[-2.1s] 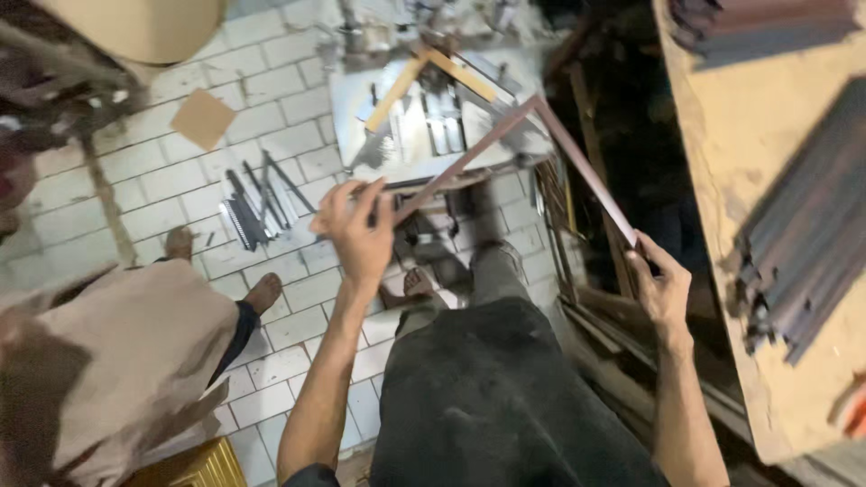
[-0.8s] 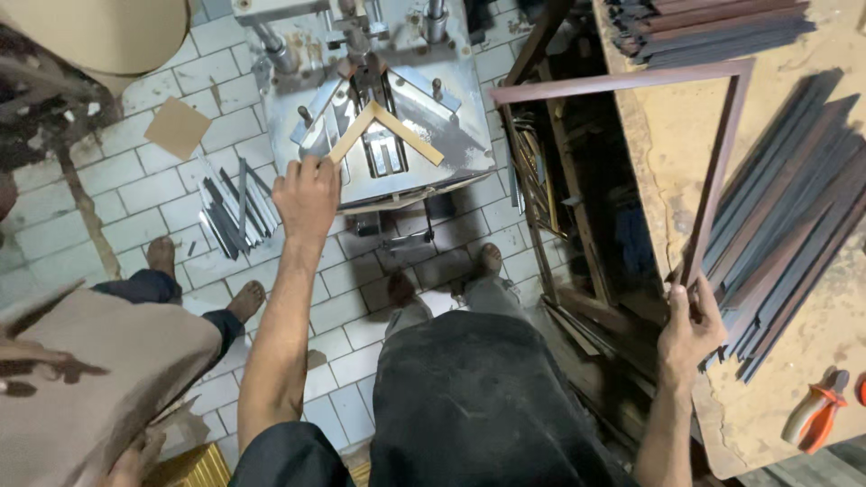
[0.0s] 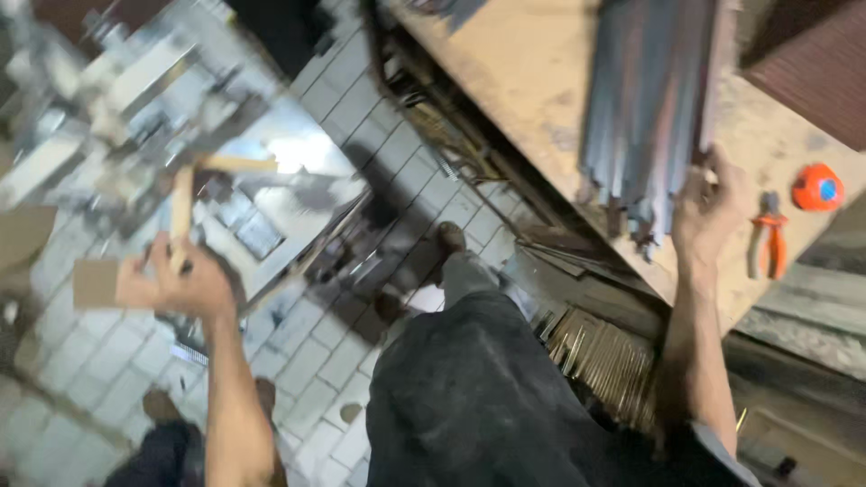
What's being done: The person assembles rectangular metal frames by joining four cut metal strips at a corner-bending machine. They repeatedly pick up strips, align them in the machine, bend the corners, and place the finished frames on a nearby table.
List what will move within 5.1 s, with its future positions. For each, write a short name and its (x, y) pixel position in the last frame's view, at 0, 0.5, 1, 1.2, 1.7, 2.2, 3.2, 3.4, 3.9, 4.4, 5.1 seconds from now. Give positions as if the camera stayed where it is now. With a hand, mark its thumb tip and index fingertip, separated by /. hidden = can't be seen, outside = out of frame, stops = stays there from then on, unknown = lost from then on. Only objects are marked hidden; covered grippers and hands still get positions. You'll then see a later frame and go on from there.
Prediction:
L-shaped brown frame half: (713, 68) (788, 9) (788, 9) (788, 9) (788, 9) hidden hidden hidden hidden hidden hidden
short brown frame strip: hidden hidden outside (470, 1) (260, 252) (256, 349) (186, 286) (270, 328) (250, 381) (380, 388) (354, 319)
long brown frame strip: hidden hidden (692, 31) (734, 24) (492, 74) (395, 180) (311, 176) (304, 272) (379, 342) (417, 361) (412, 215)
left hand: (179, 243)/(164, 234) (488, 24)/outside (494, 33)/(485, 26) (465, 73)/(450, 57) (284, 277)/(295, 262) (251, 354)/(232, 324) (205, 295)/(197, 301) (257, 332)/(264, 316) (339, 379)/(318, 363) (379, 403)/(355, 375) (333, 348)/(340, 341)
right hand: (702, 171)/(711, 147) (663, 103)/(696, 83) (705, 118)/(706, 112) (714, 115)/(727, 93) (542, 158)/(544, 123) (456, 248)/(445, 223) (378, 226)/(341, 208) (354, 332)/(348, 315) (395, 357)/(411, 361) (449, 368)/(443, 370) (410, 240)/(403, 205)

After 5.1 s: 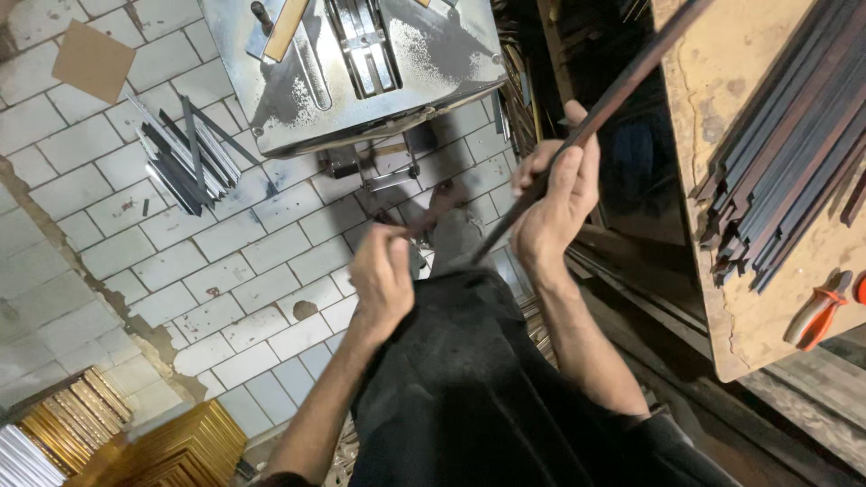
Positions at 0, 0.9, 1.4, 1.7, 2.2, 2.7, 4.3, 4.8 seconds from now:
short brown frame strip: (430, 219) (277, 78) (274, 59) (276, 57) (278, 56) (276, 56) hidden (319, 227)
long brown frame strip: (589, 129) (484, 53) (482, 40) (486, 42) (482, 35) (485, 43) (370, 115) (365, 108)
left hand: (399, 239)/(401, 236) (295, 73)/(278, 64) (299, 49)/(278, 36) (300, 42)/(284, 27) (300, 40)/(284, 20) (304, 34)/(284, 15) (305, 129)/(299, 112) (278, 138)/(259, 122)
right hand: (577, 154)/(574, 115) (440, 28)/(439, 1) (437, 23)/outside (426, 15)/(434, 17) (424, 11)/(430, 6) (427, 18)/(437, 19) unknown

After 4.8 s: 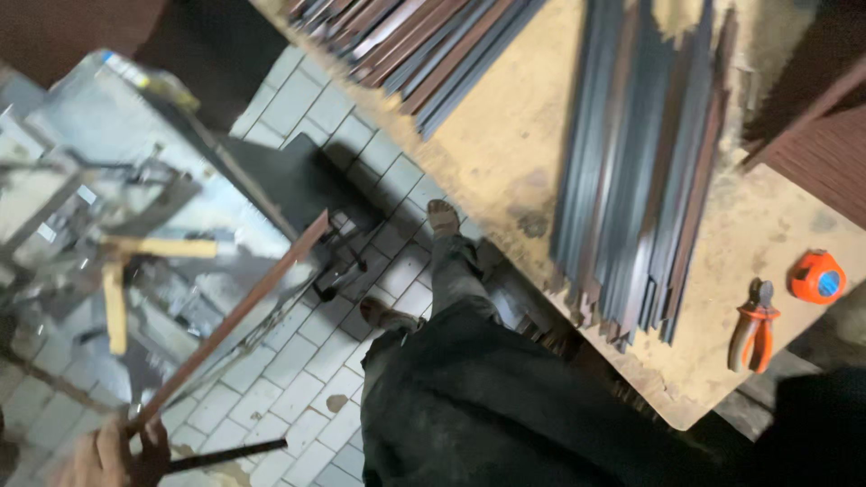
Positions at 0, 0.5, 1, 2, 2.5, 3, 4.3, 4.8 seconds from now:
L-shaped brown frame half: hidden (462, 311) (299, 245) (296, 264) (297, 264) (323, 255) outside outside
short brown frame strip: (223, 456) outside (244, 482) (192, 486) outside hidden (309, 386) (275, 286)
long brown frame strip: (233, 318) (163, 354) (150, 340) (137, 363) (142, 369) (129, 341) (157, 411) (348, 422)
rectangular brown frame: hidden hidden hidden hidden hidden (222, 343) (180, 448) (255, 396)
left hand: (154, 408)/(132, 405) (169, 453)/(152, 430) (160, 426)/(140, 401) (152, 305)/(129, 299) (164, 312)/(144, 307) (209, 366)/(173, 365) outside (179, 266)/(165, 266)

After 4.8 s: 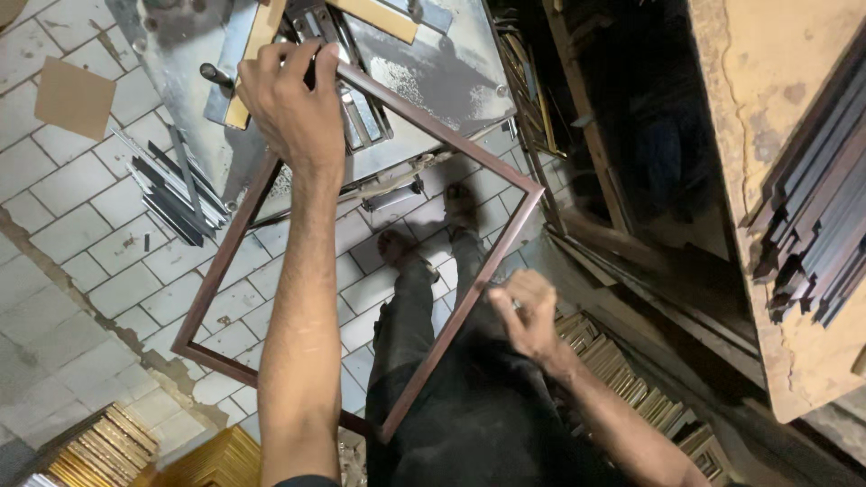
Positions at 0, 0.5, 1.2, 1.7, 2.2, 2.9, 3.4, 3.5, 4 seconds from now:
L-shaped brown frame half: (189, 345) (194, 323) (192, 284) (190, 292) (189, 298) hidden hidden hidden hidden
short brown frame strip: (433, 126) (419, 68) (430, 57) (418, 44) (414, 43) hidden hidden hidden hidden
long brown frame strip: (463, 311) (469, 267) (464, 223) (471, 225) (470, 231) hidden hidden hidden hidden
rectangular brown frame: (359, 250) (368, 224) (370, 187) (365, 186) (362, 190) (372, 173) outside outside outside
left hand: (335, 52)/(318, 45) (286, 114)/(265, 96) (278, 101)/(259, 72) (285, 99)/(263, 71) (292, 93)/(266, 69) (359, 126)/(335, 133) (819, 157)/(794, 144) outside outside
right hand: (484, 287)/(489, 301) (433, 89)/(427, 57) (419, 58)/(417, 41) (404, 52)/(409, 21) (402, 57)/(406, 32) (577, 280)/(608, 211) outside outside outside

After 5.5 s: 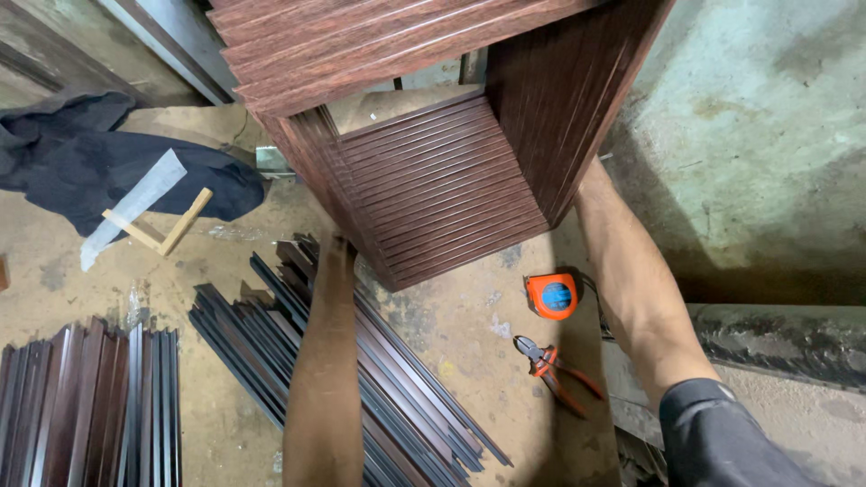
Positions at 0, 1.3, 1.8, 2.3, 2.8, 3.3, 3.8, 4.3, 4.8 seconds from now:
short brown frame strip: hidden hidden (162, 392) (199, 372) (208, 378) outside outside outside outside
long brown frame strip: hidden hidden (399, 260) (403, 268) (372, 288) (361, 360) outside outside outside
pile of long frame strips: (345, 372) (351, 364) (377, 383) stops
left hand: (311, 162)/(345, 149) (341, 390)/(303, 392) (189, 429)/(149, 427) (170, 422)/(159, 425) (189, 424)/(175, 418) outside outside outside outside
right hand: (574, 78)/(531, 80) (412, 359)/(417, 322) (476, 328)/(470, 311) (483, 362)/(474, 348) (455, 377)/(443, 360) (443, 422)/(422, 398) outside outside outside

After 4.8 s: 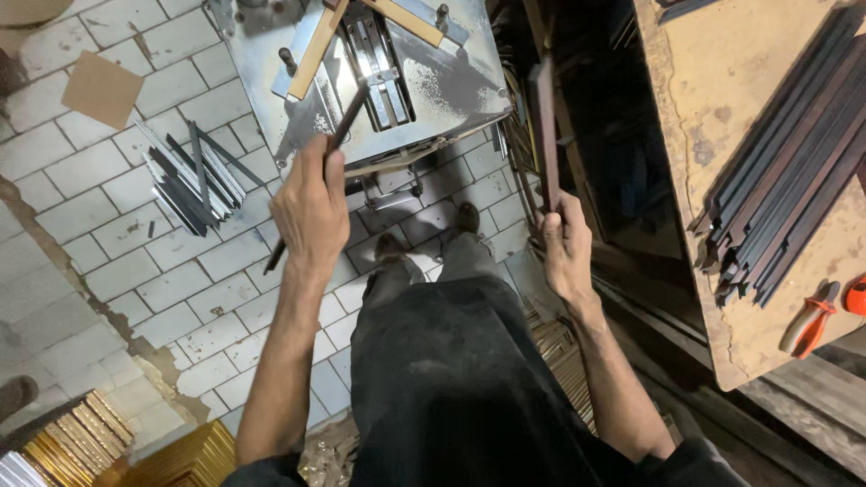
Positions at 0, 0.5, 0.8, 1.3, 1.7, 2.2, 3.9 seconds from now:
short brown frame strip: (322, 169) (299, 132) (301, 116) (315, 89) (285, 146) (381, 227) (304, 111)
long brown frame strip: (548, 142) (494, 117) (499, 95) (489, 81) (489, 85) (496, 88) hidden
left hand: (336, 156)/(323, 138) (334, 94)/(325, 80) (336, 68)/(322, 62) (318, 107)/(261, 74) (224, 205)/(217, 200) (384, 255)/(404, 265) (307, 115)/(296, 92)
right hand: (544, 212)/(543, 192) (493, 132)/(489, 105) (463, 84)/(462, 60) (460, 73)/(459, 47) stops

